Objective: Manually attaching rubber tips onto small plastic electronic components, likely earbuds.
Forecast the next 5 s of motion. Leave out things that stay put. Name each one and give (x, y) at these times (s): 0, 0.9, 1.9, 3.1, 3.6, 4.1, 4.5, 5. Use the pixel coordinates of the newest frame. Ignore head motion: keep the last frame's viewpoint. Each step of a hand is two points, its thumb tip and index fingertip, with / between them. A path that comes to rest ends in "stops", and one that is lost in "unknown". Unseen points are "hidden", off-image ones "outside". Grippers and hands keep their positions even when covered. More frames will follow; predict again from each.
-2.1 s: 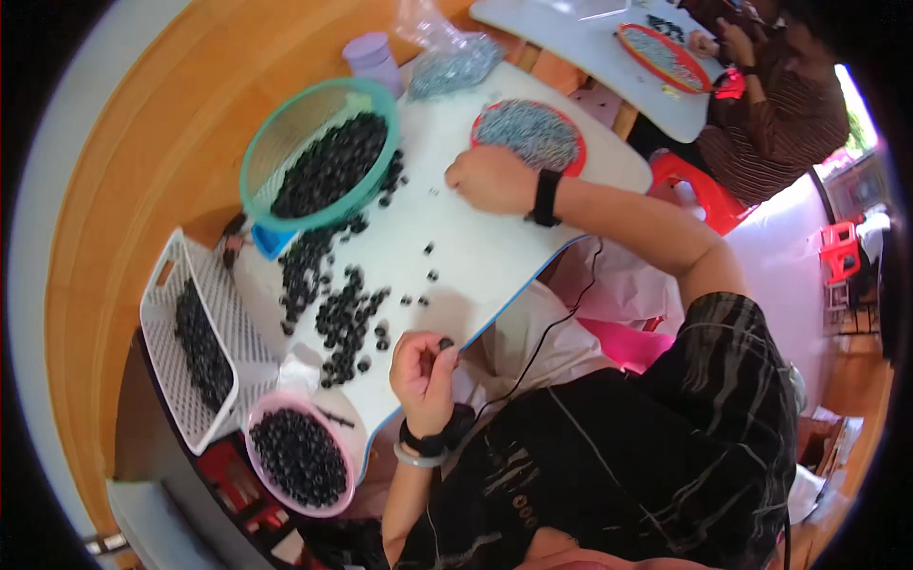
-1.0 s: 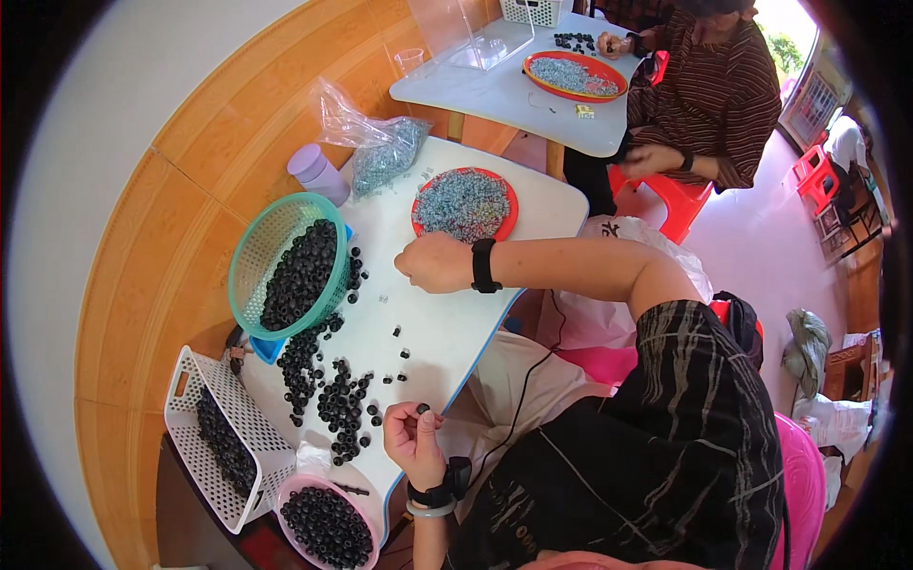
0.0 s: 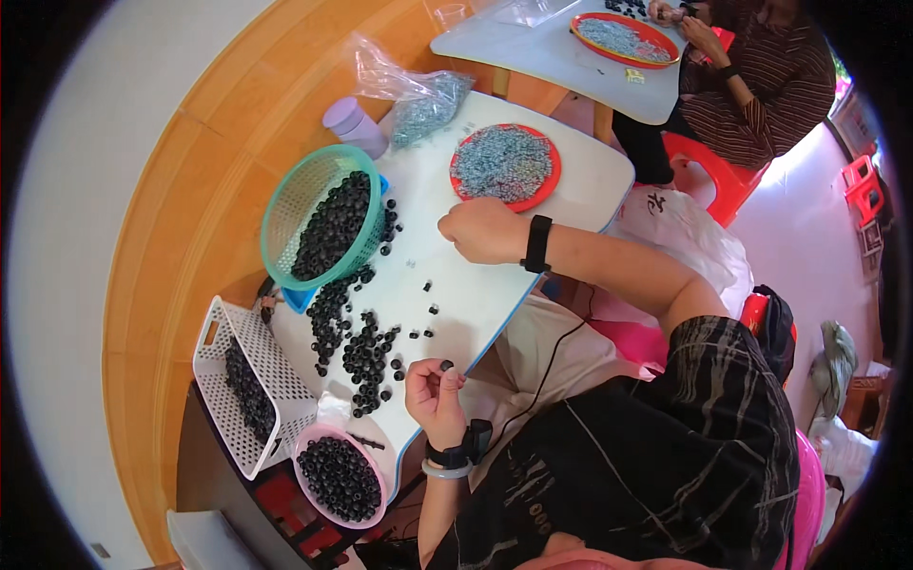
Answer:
round black plastic shell: (447, 365) (445, 371) (449, 364) (443, 368) (446, 373) (446, 372) (445, 372) (385, 412)
right hand: (463, 251)/(459, 253) (462, 255)/(457, 253) (459, 250)/(459, 251) (447, 243)/(446, 238) (419, 222)/(414, 218) (417, 194)/(406, 191) (412, 203)/(410, 201) (392, 374)/(381, 373)

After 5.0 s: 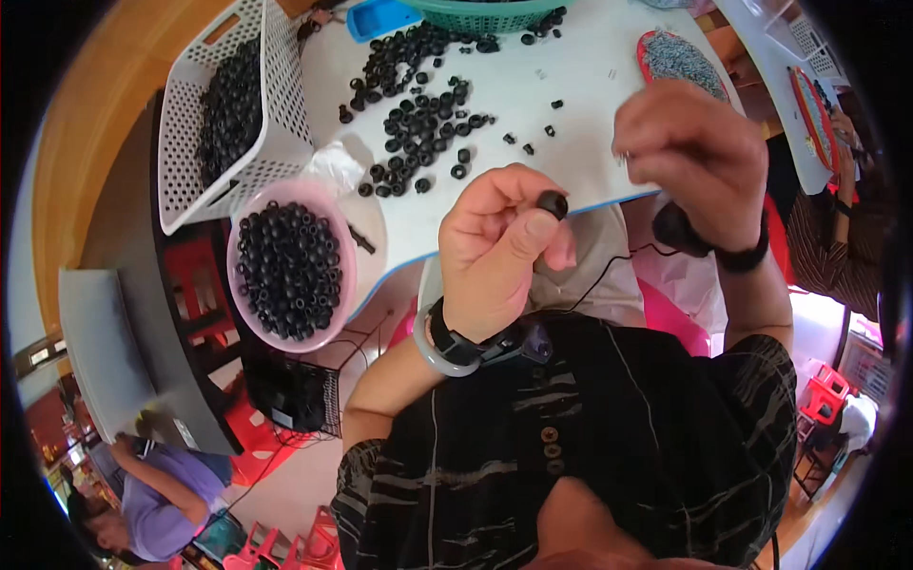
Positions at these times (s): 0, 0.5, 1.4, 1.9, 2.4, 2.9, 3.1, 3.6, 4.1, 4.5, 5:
round black plastic shell: (552, 205) (559, 270) (525, 256) (497, 243) (473, 238) (490, 287) (495, 332) (559, 419) (544, 444) (535, 427) (541, 442)
small black plastic plunger: (509, 138) (509, 138) (509, 138) (509, 138) (505, 128) (584, 197) (602, 285) (602, 396) (577, 396) (565, 384) (567, 384)
small metal spring: (622, 155) (582, 276) (530, 256) (505, 240) (480, 235) (497, 287) (504, 331) (567, 420) hidden hidden hidden
left hand: (532, 235)/(544, 217) (544, 307)/(553, 263) (496, 286)/(529, 263) (466, 267)/(496, 260) (450, 265)/(476, 256) (453, 313)/(488, 300) (460, 360)/(501, 342) (528, 433)/(561, 406) (520, 473)/(528, 429) (511, 457)/(523, 416) (533, 463)/(537, 415)
right hand: (632, 163)/(628, 148) (588, 322)/(584, 280) (612, 214)/(605, 200) (540, 149)/(531, 135) (511, 148)/(507, 139) (579, 241)/(544, 209) (583, 353)/(574, 307) (596, 504)/(590, 449) (559, 496)/(558, 471) (551, 489)/(547, 450) (574, 490)/(531, 397)

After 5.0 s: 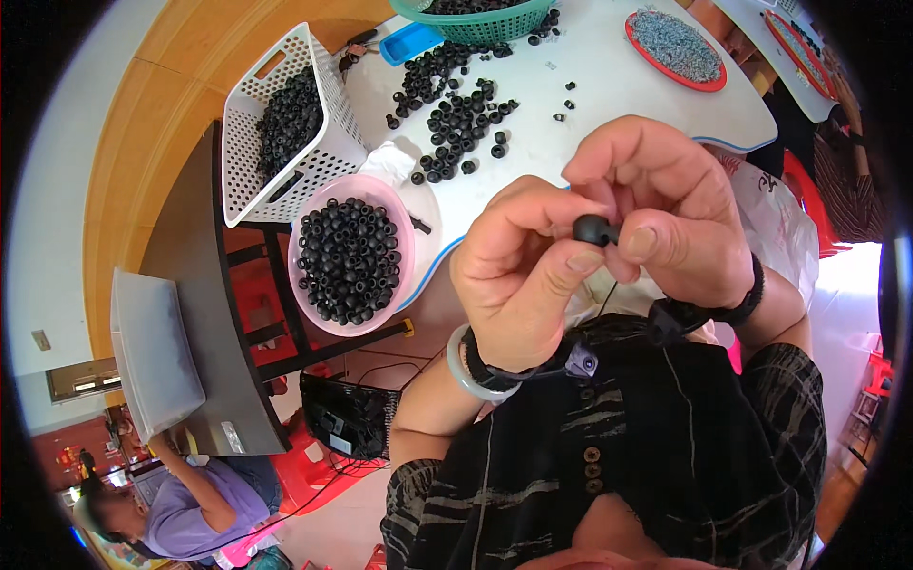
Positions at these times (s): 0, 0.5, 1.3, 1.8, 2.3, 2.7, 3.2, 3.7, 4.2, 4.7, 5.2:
round black plastic shell: (591, 229) (597, 255) (581, 263) (579, 247) (601, 252) (629, 269) (557, 179) hidden hidden hidden hidden
small black plastic plunger: (612, 234) (621, 246) (584, 238) (581, 213) (607, 218) (591, 187) (573, 157) hidden hidden hidden hidden
left hand: (592, 266)/(581, 212) (594, 283)/(596, 231) (577, 299)/(583, 243) (580, 276)/(575, 229) (616, 295)/(603, 240) (653, 297)/(645, 254) (556, 211)/(546, 194) (304, 149)/(312, 155) (276, 138)/(268, 146) (572, 187)/(567, 176) (556, 186)/(554, 179)
right hand: (638, 246)/(570, 196) (641, 281)/(571, 211) (620, 283)/(567, 229) (618, 251)/(563, 213) (658, 270)/(566, 215) (664, 259)/(593, 230) (600, 245)/(569, 198) (578, 286)/(567, 274) (593, 264)/(586, 256) (601, 95)/(597, 85) (574, 97)/(569, 91)

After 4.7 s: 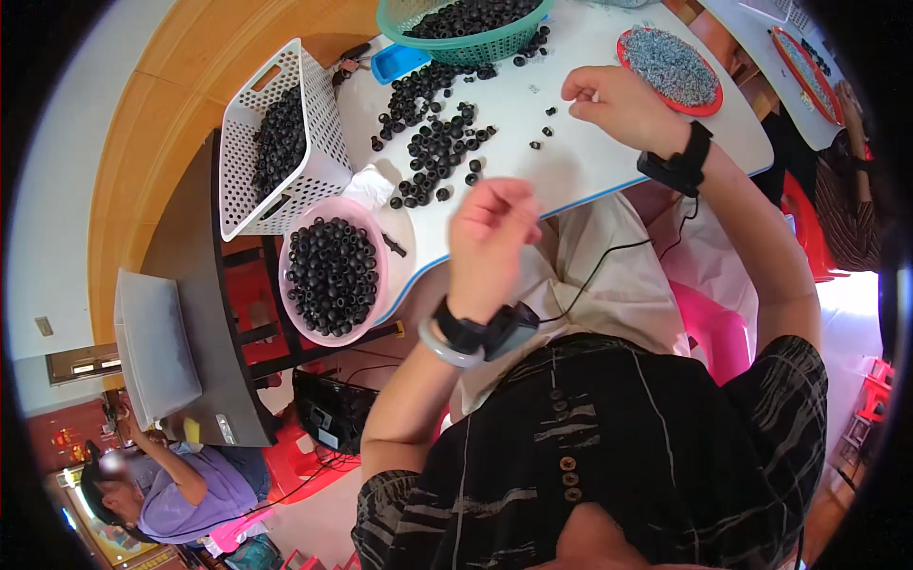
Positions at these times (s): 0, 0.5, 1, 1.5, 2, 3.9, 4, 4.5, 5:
small black plastic plunger: (551, 111) (546, 105) (501, 187) (556, 233) hidden (601, 237) (595, 240) (560, 211) (536, 117)
round black plastic shell: (471, 178) (471, 178) (471, 178) (471, 178) (477, 186) (549, 274) (547, 273) (531, 265) (511, 257)
left hand: (526, 222)/(523, 210) (512, 219)/(513, 212) (467, 233)/(464, 221) (463, 220)/(451, 199) (476, 212)/(469, 194) (532, 314)/(528, 273) (531, 314)/(526, 273) (507, 305)/(500, 271) (490, 301)/(479, 274)
right hand: (575, 121)/(572, 110) (551, 121)/(546, 114) (497, 199)/(486, 191) (560, 248)/(549, 245) (557, 286)/(552, 285) (585, 262)/(569, 236) (581, 266)/(564, 239) (546, 238)/(530, 219) (566, 160)/(560, 147)

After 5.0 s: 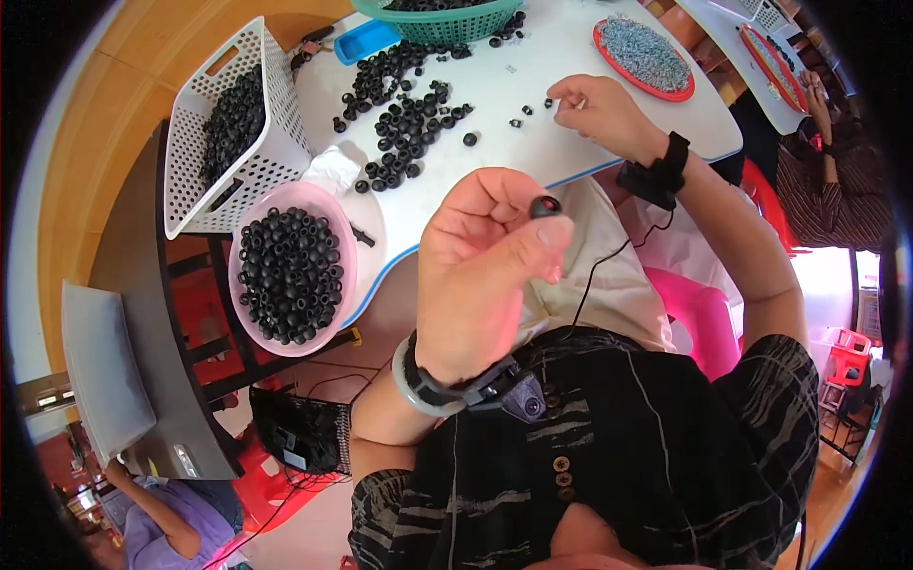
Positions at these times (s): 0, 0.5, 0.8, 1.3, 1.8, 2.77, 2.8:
round black plastic shell: (545, 209) (518, 209) (497, 209) (451, 209) (522, 191) (558, 214) (555, 213)
small metal spring: (511, 68) hidden hidden hidden (570, 90) (570, 207) (568, 206)
left hand: (553, 249)/(534, 215) (443, 404)/(442, 355) (383, 424)/(413, 372) (484, 291)/(446, 206) (528, 237)/(501, 205) (564, 267)/(537, 210) (563, 266)/(536, 210)
right hand: (562, 129)/(554, 116) (475, 81)/(479, 79) (429, 78)/(431, 68) (512, 66)/(511, 61) (570, 87)/(540, 65) (580, 255)/(575, 215) (576, 254)/(572, 213)

